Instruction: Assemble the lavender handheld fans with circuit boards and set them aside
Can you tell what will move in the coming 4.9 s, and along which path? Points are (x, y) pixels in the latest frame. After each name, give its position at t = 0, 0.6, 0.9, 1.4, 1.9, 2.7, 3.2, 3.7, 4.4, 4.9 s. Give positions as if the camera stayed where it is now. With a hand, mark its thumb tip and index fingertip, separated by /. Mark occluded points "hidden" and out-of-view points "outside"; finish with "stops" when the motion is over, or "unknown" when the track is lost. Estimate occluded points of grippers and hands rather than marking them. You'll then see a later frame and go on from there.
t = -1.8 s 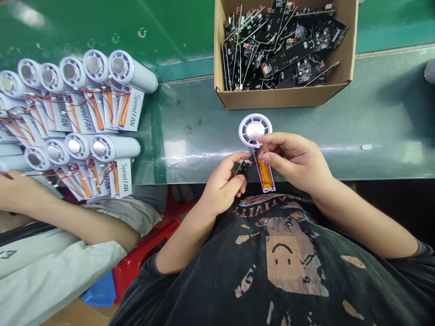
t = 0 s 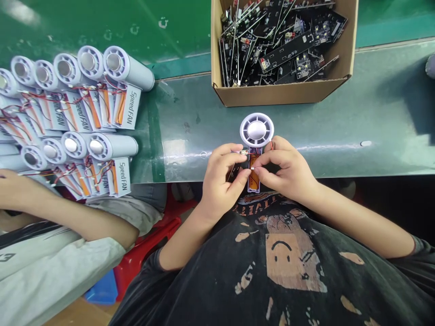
left hand: (246, 169)/(245, 161) (239, 168)/(237, 152) (240, 169)/(243, 156) (240, 169)/(250, 156) (236, 165)/(237, 152) (241, 168)/(242, 154) (246, 166)/(248, 162) (244, 166)/(248, 167) (245, 164)/(248, 152) (247, 164)/(252, 152)
right hand: (256, 165)/(254, 172) (267, 148)/(266, 152) (261, 157)/(262, 164) (259, 154)/(264, 167) (274, 156)/(259, 154) (258, 156)/(251, 159) (252, 162)/(250, 165) (261, 159)/(257, 167) (261, 151)/(261, 163) (258, 149)/(261, 160)

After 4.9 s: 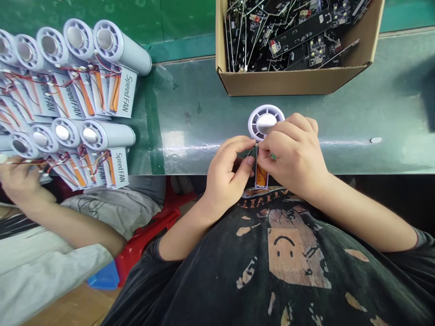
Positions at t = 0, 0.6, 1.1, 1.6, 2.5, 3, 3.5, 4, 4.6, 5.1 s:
black circuit board: (251, 155) (250, 155) (253, 156) (254, 157) (249, 154) (252, 157) (254, 157) (254, 159) (247, 156) (287, 160)
left hand: (252, 158)/(257, 146) (251, 157)/(251, 146) (256, 159)/(253, 147) (256, 160)/(255, 148) (252, 156)/(253, 146) (256, 159)/(255, 148) (257, 161)/(259, 148) (256, 166)/(261, 154) (244, 162)/(249, 146) (257, 184)/(265, 143)
right hand: (263, 143)/(266, 154) (263, 144)/(262, 151) (267, 144)/(263, 153) (265, 146)/(265, 154) (264, 152)/(265, 146) (270, 146)/(267, 146) (266, 149)/(266, 157) (264, 150)/(263, 157) (276, 150)/(274, 142) (281, 164)/(281, 169)

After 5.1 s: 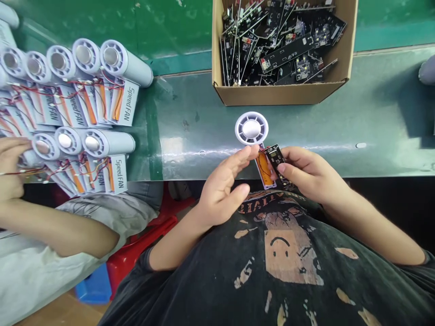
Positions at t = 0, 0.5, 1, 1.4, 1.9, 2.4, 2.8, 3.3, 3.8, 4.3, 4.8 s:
lavender handheld fan: (258, 146) (258, 146) (260, 153) (259, 155) (261, 152) (258, 153) (261, 153) (266, 157) (270, 157) (271, 165) (269, 165)
black circuit board: (279, 165) (273, 176) (266, 171) (269, 168) (270, 166) (270, 163) (271, 161) (281, 164) (279, 162) (282, 168) (280, 169)
left hand: (250, 187)/(256, 149) (255, 161)/(260, 160) (250, 163)/(255, 163) (248, 173)/(250, 165) (248, 176)/(257, 168) (247, 167)/(258, 155) (251, 168)/(257, 157) (264, 156)/(265, 132) (264, 161)/(264, 137) (267, 167)/(268, 158) (263, 164)/(266, 156)
right hand: (273, 169)/(273, 173) (268, 175)/(266, 182) (262, 176)/(267, 182) (262, 173)/(269, 180) (263, 172)/(269, 178) (262, 167)/(269, 174) (269, 164)/(270, 156) (278, 167)/(275, 156) (273, 165)/(270, 155) (294, 174)/(292, 165) (280, 170)/(275, 163)

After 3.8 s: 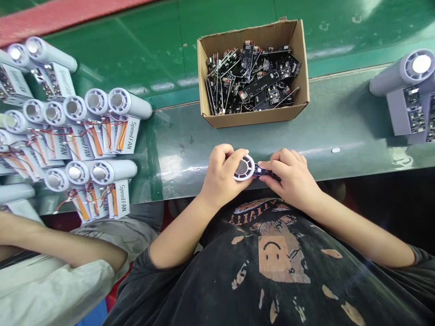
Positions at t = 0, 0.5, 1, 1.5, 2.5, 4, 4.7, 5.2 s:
lavender handheld fan: (254, 169) (257, 176) (254, 176) (293, 162) (351, 122) (358, 113) (353, 121) (351, 121)
black circuit board: (266, 172) (268, 177) (267, 178) (309, 171) (353, 144) (361, 135) (356, 141) (354, 140)
lavender handheld fan: (127, 117) (127, 117) (127, 117) (127, 117) (127, 117) (126, 114) (173, 145) (209, 168)
lavender handheld fan: (103, 118) (103, 118) (103, 118) (103, 118) (103, 118) (94, 110) (150, 136) (192, 155)
left hand: (252, 172)/(249, 152) (255, 178)/(255, 170) (251, 175)/(253, 168) (240, 174)/(236, 143) (188, 153)/(184, 133) (142, 132)/(115, 123) unknown
right hand: (261, 175)/(257, 166) (281, 182)/(278, 173) (267, 179)/(263, 173) (307, 173)/(305, 162) (340, 155)/(357, 136) (340, 147)/(379, 127) (350, 150)/(353, 142) (348, 149)/(351, 138)

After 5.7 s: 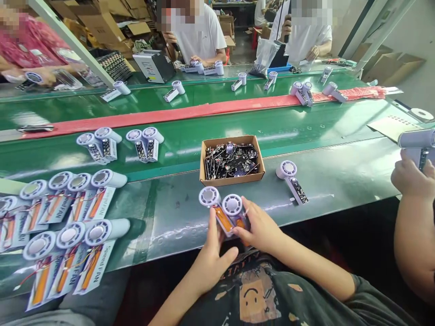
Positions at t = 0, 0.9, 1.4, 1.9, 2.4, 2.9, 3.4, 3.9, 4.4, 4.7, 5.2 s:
lavender handheld fan: (235, 215) (224, 196) stops
lavender handheld fan: (216, 207) (219, 213) (224, 213) (213, 206) (216, 210) (221, 213) (219, 211) (221, 215) stops
black circuit board: hidden hidden (240, 165) (210, 196) (191, 229) (218, 217) (219, 235) (223, 246) (206, 236) (202, 236) (208, 233)
right hand: (237, 230)/(239, 200) (236, 216)/(224, 199) (244, 169)/(235, 166) (222, 188)/(218, 190) (224, 211)/(220, 214) (233, 209)/(227, 214) (234, 195)/(231, 196) (231, 229)/(227, 230) (227, 236)/(222, 238) (220, 226)/(220, 227) (221, 227)/(220, 228)

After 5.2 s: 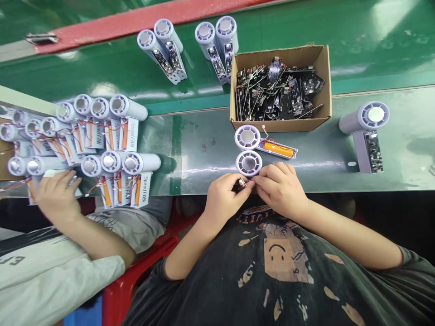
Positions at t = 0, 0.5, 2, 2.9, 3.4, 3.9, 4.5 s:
black circuit board: (240, 185) (236, 184) (245, 188) (238, 191) (243, 191) (243, 194) (242, 191)
left hand: (250, 182)/(247, 186) (249, 183)/(249, 185) (251, 182)/(253, 186) (240, 191)/(245, 180) (241, 191)/(247, 181) (244, 195)/(250, 182) (245, 196)/(248, 183)
right hand: (255, 182)/(253, 182) (253, 181)/(247, 179) (259, 178)/(255, 182) (254, 179)/(254, 186) (250, 179)/(257, 187) (259, 187)/(255, 177) (267, 174)/(264, 173)

